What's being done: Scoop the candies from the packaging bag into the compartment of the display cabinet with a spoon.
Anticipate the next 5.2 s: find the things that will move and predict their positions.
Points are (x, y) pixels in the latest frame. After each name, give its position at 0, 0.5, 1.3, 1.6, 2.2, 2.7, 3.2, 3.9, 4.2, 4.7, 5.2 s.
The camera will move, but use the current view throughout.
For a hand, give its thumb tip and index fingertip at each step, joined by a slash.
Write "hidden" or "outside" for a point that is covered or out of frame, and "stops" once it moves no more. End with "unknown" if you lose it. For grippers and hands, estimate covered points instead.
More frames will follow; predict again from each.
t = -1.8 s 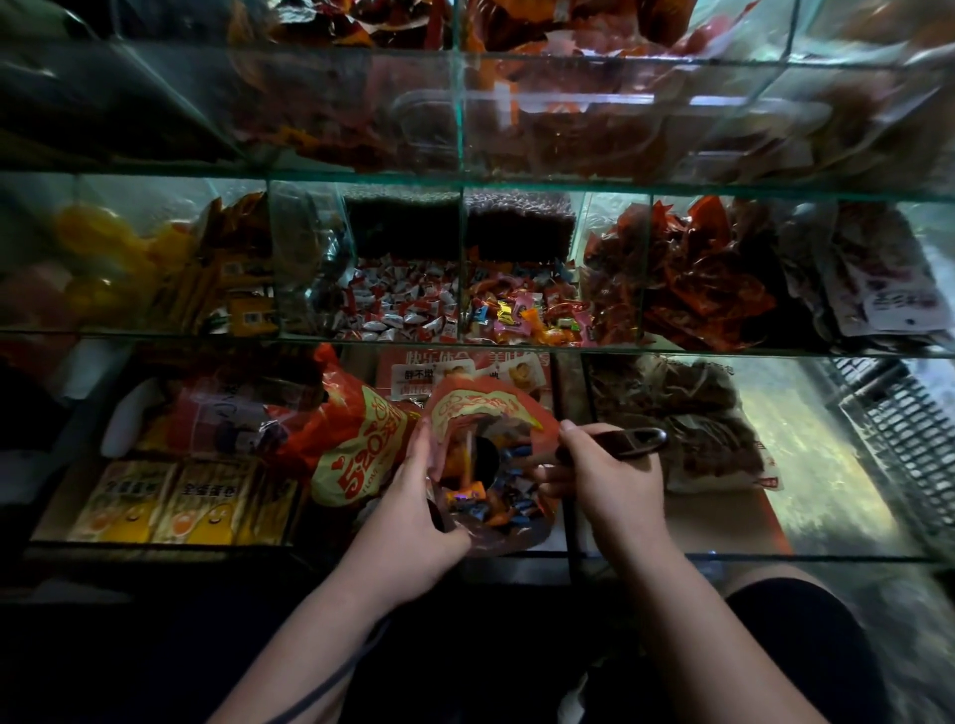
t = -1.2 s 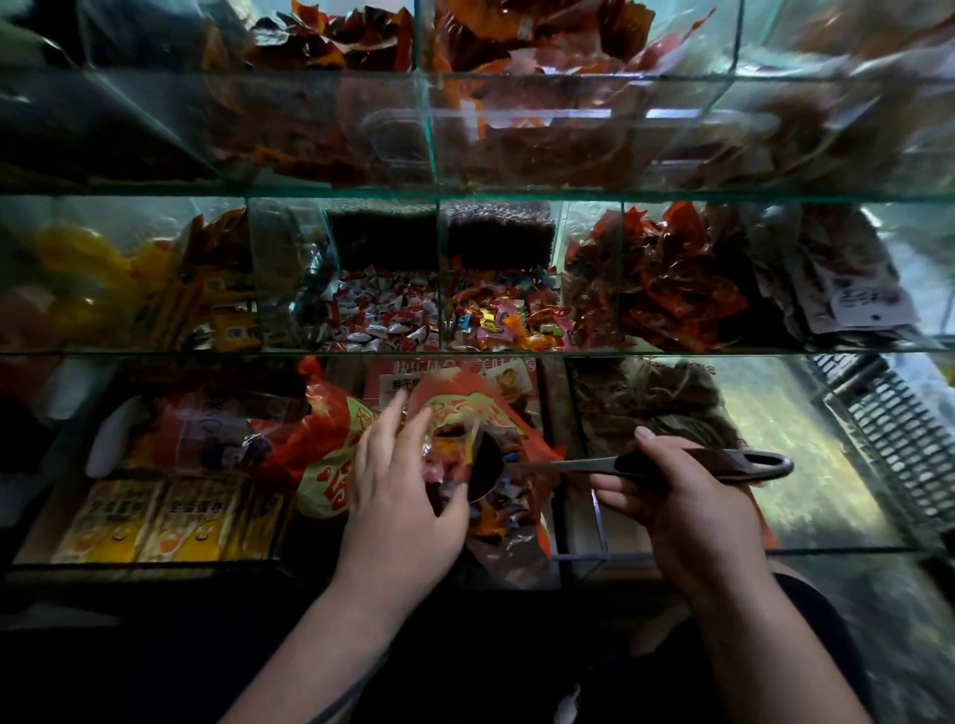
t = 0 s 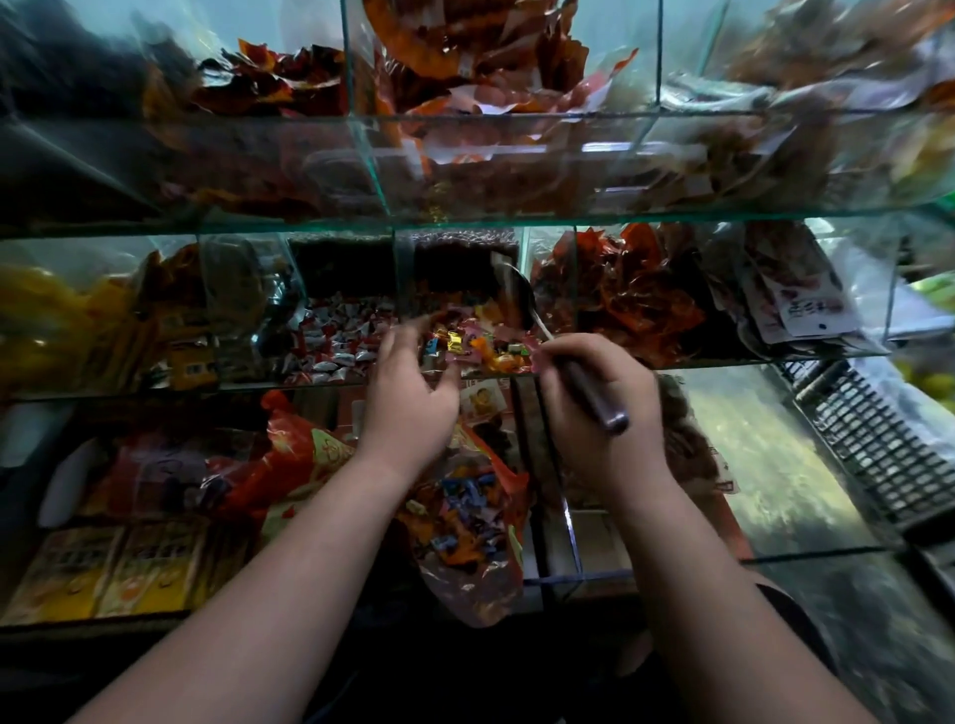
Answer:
black ladle with dark handle: (555, 351) (602, 427) (482, 517) (517, 495) (518, 520) (510, 515) (586, 507) (652, 477) (627, 367) (549, 388) (630, 524)
open red plastic candy bag: (466, 519) (466, 519) (437, 508) (448, 525) (456, 524) (455, 526) (470, 530) stops
scoop of wrapped candies: hidden hidden hidden hidden hidden hidden (456, 499) (476, 432) (475, 326) hidden hidden
left hand: (455, 358)/(427, 315) (425, 419)/(402, 385) (386, 540)/(384, 444) (398, 546)/(392, 453) (414, 542)/(398, 445) (405, 545)/(384, 449) (466, 512)/(465, 459) (485, 439)/(467, 382) (484, 351)/(438, 286) (453, 395)/(418, 333) (406, 495)/(398, 483)
right hand: (547, 363)/(547, 345) (559, 443)/(536, 435) (468, 540)/(469, 520) (497, 492)/(497, 497) (497, 516)/(498, 525) (503, 490)/(501, 507) (600, 474)/(597, 479) (655, 484)/(653, 460) (643, 355)/(642, 354) (544, 401)/(536, 389) (586, 528)/(590, 583)

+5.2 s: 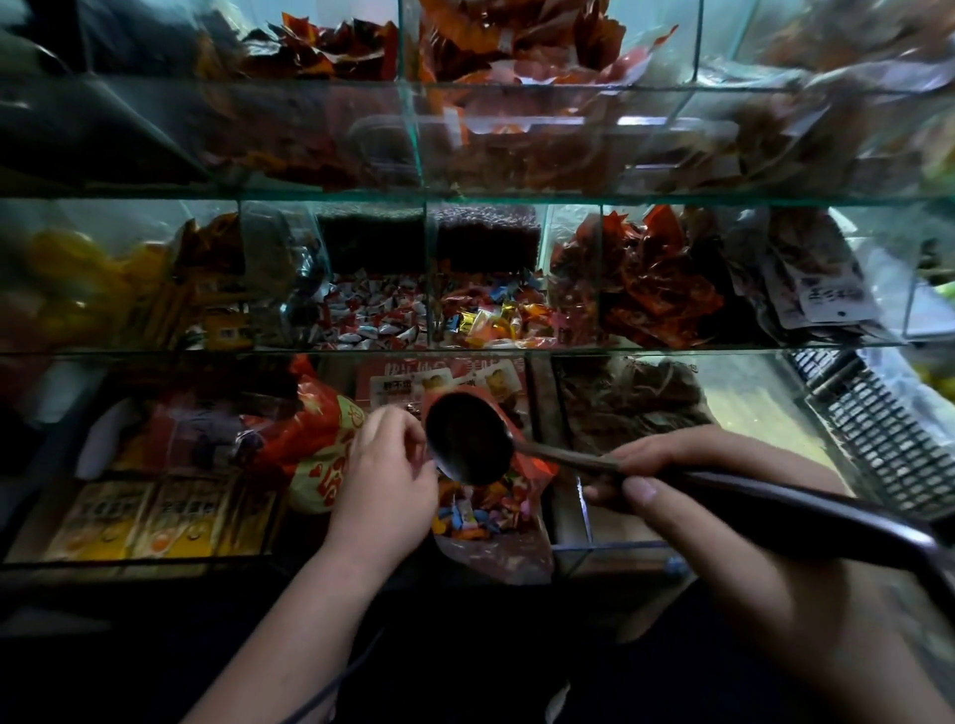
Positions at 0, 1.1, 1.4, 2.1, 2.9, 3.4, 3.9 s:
black ladle with dark handle: (649, 478) (565, 489) (589, 489) (673, 455) (543, 318) (607, 486) (507, 477)
open red plastic candy bag: (488, 500) (488, 490) (494, 487) (498, 492) (498, 492) (484, 492) (462, 480)
left hand: (430, 456)/(424, 442) (422, 499)/(424, 416) (443, 471)/(438, 407) (493, 420)/(484, 377) (475, 375)/(458, 329) (435, 489)/(425, 421) (420, 511)/(419, 419)
right hand: (605, 484)/(610, 527) (582, 468)/(576, 476) (612, 467)/(605, 475) (676, 450)/(665, 437) (531, 348)/(524, 318) (593, 494)/(587, 494) (480, 482)/(485, 492)

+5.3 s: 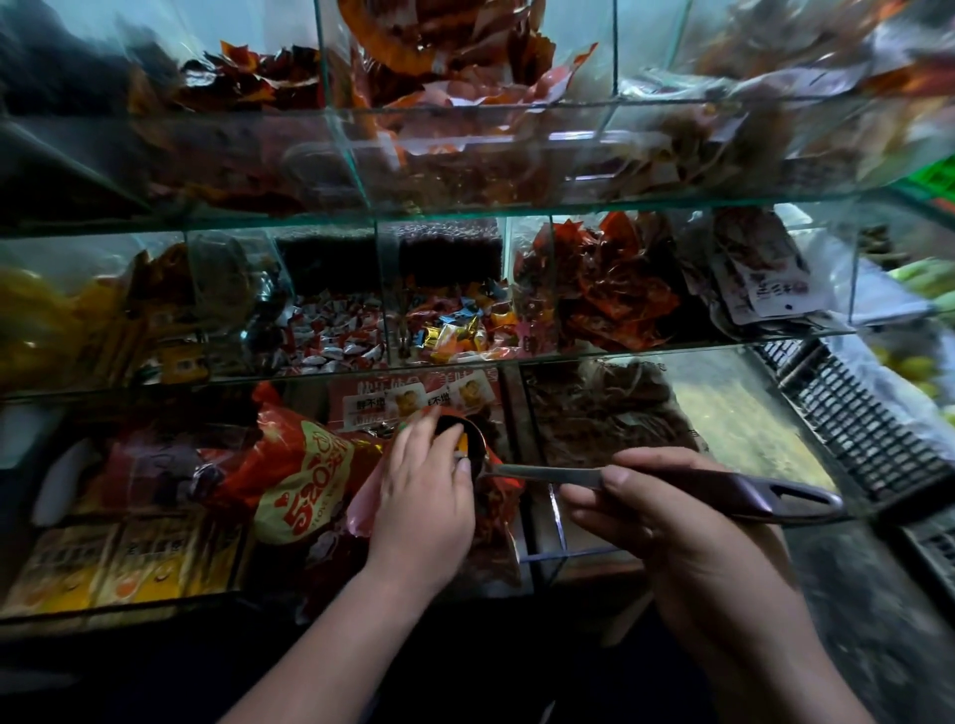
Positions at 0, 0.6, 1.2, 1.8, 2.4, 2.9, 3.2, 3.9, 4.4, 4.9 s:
black ladle with dark handle: (619, 479) (542, 293) (550, 381) (470, 511) (504, 494) (546, 493) (464, 518) (533, 500) (587, 495) (622, 490)
open red plastic candy bag: (470, 511) (470, 511) (470, 511) (443, 493) (452, 504) (459, 506) (439, 499) (450, 504) (454, 496) (453, 514)
scoop of wrapped candies: hidden hidden hidden hidden hidden hidden hidden (433, 508) (445, 493) (461, 473)
left hand: (461, 450)/(455, 413) (435, 375)/(420, 327) (416, 405)/(417, 383) (379, 524)/(390, 440) (392, 528)/(385, 433) (397, 472)/(411, 440) (396, 519)/(400, 460) (394, 519)/(387, 439) (489, 511)/(465, 485) (482, 477)/(452, 439)
right hand: (604, 483)/(610, 467) (549, 280)/(551, 276) (557, 377)/(545, 369) (456, 529)/(455, 525) (498, 472)/(493, 482) (555, 470)/(548, 479) (447, 528)/(450, 529) (542, 468)/(534, 477) (589, 452)/(584, 474) (620, 445)/(616, 474)

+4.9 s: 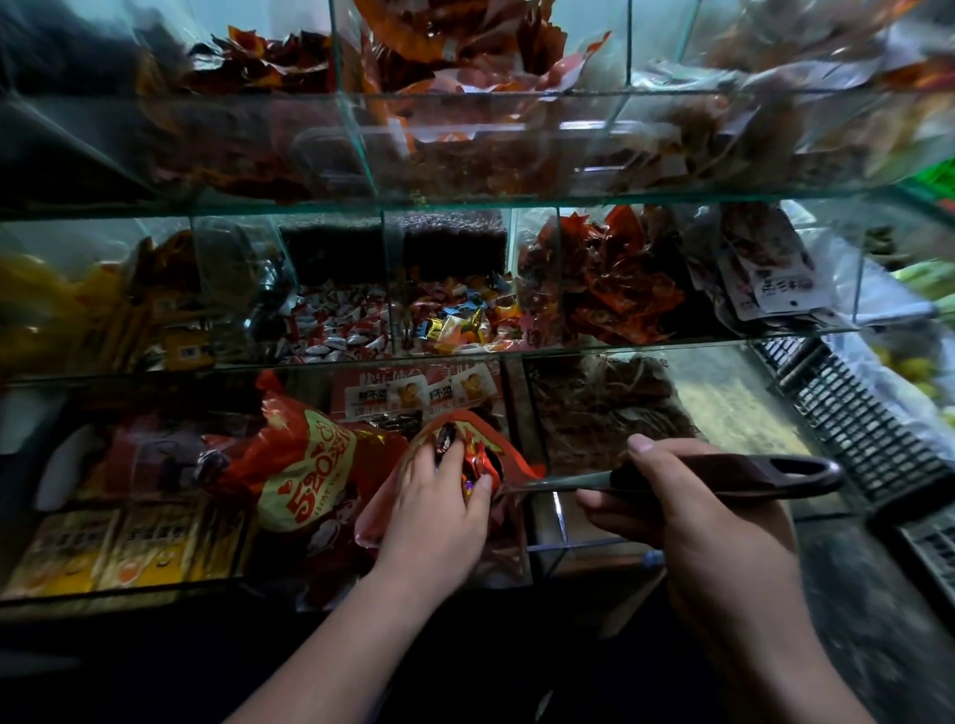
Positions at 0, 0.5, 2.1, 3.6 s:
black ladle with dark handle: (627, 479) (674, 445) (593, 470) (646, 405)
open red plastic candy bag: (455, 500) (455, 500) (460, 505) (496, 496)
scoop of wrapped candies: (467, 460) (470, 419) hidden hidden
left hand: (486, 467)/(456, 429) (495, 433)/(451, 383) (406, 469)/(397, 435) (483, 416)/(475, 381)
right hand: (626, 435)/(621, 463) (695, 412)/(682, 436) (524, 462)/(516, 458) (604, 384)/(629, 387)

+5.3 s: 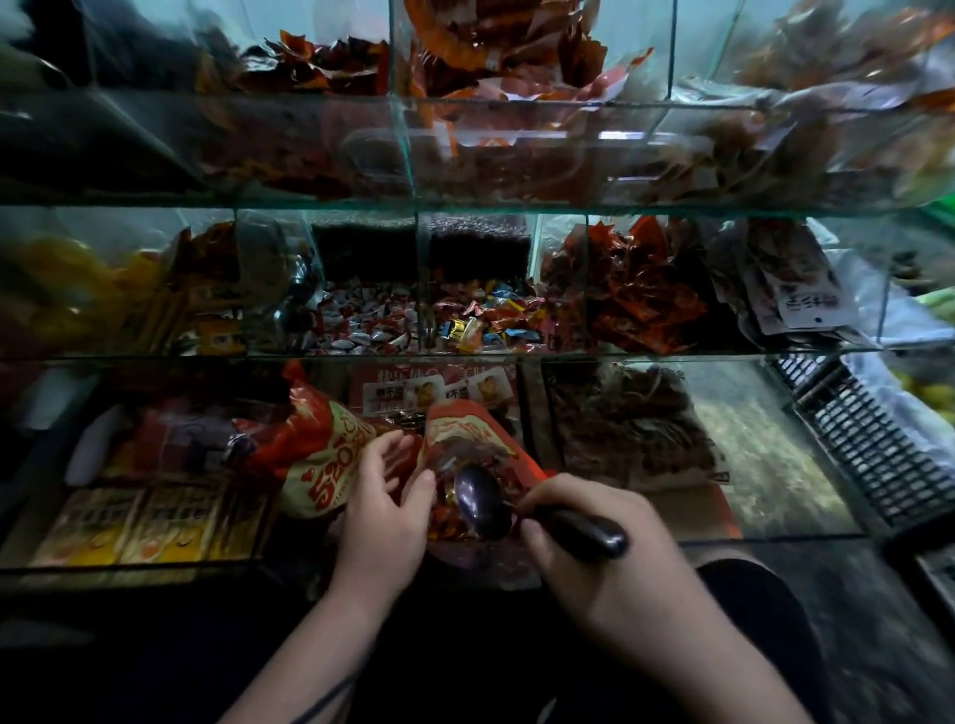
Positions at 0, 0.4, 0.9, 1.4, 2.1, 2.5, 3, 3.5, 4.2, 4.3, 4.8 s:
black ladle with dark handle: (534, 518) (508, 494) (498, 495) (500, 501) (567, 472) (648, 479) (674, 437) (584, 293) (573, 377) (623, 413) (516, 491)
scoop of wrapped candies: hidden hidden hidden (433, 505) (458, 474) (493, 462) (503, 397) (495, 270) hidden hidden hidden
left hand: (430, 467)/(406, 431) (417, 472)/(425, 445) (409, 473)/(416, 444) (399, 473)/(400, 442) (432, 464)/(445, 425) (501, 458)/(471, 419) (510, 400)/(496, 375) (444, 341)/(434, 316) (474, 364)/(458, 324) (457, 383)/(450, 343) (419, 471)/(432, 442)
right hand: (524, 530)/(520, 520) (489, 503)/(496, 498) (483, 493)/(481, 499) (490, 495)/(488, 495) (583, 444)/(578, 448) (669, 453)/(663, 462) (680, 433)/(675, 429) (591, 279)/(586, 283) (567, 375)/(563, 376) (605, 380)/(592, 393) (503, 507)/(500, 499)

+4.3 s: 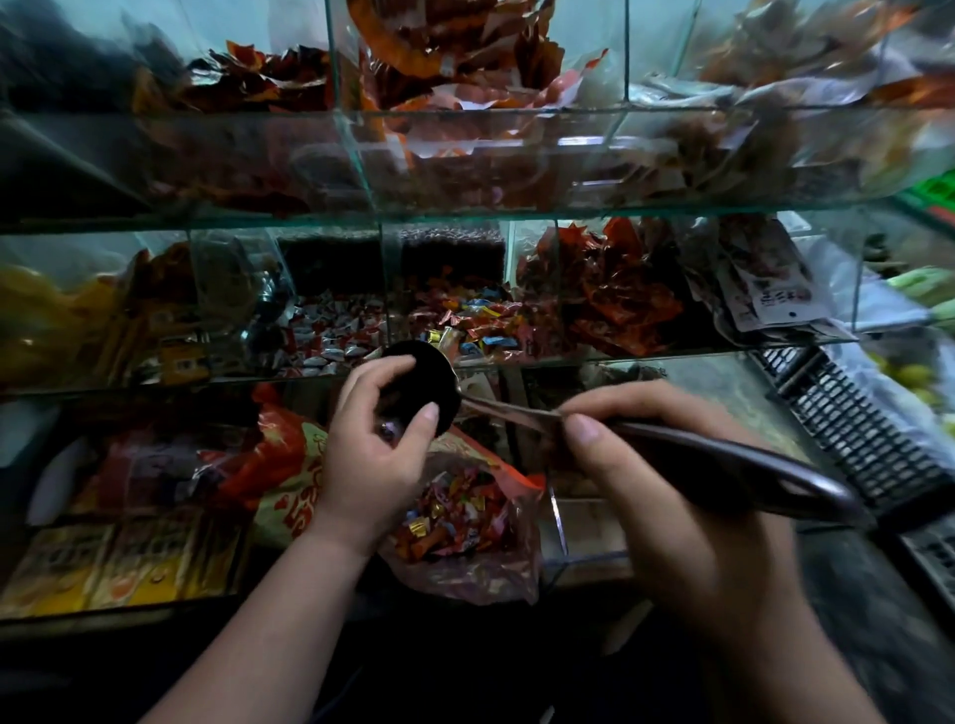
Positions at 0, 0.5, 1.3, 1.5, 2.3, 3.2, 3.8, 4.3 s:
black ladle with dark handle: (589, 433) (495, 508) (506, 508) (497, 505) (622, 487) (583, 322) (521, 368) (587, 497)
scoop of wrapped candies: hidden hidden (413, 504) (408, 518) hidden (460, 295) hidden hidden
left hand: (426, 403)/(416, 361) (394, 493)/(407, 461) (391, 514)/(393, 448) (384, 516)/(383, 451) (493, 466)/(453, 411) (438, 319)/(411, 283) (449, 373)/(423, 326) (400, 483)/(412, 464)
right hand: (569, 400)/(558, 414) (483, 526)/(479, 517) (507, 502)/(504, 504) (497, 488)/(497, 490) (640, 457)/(625, 477) (621, 295)/(607, 310) (508, 378)/(503, 374) (548, 493)/(548, 584)

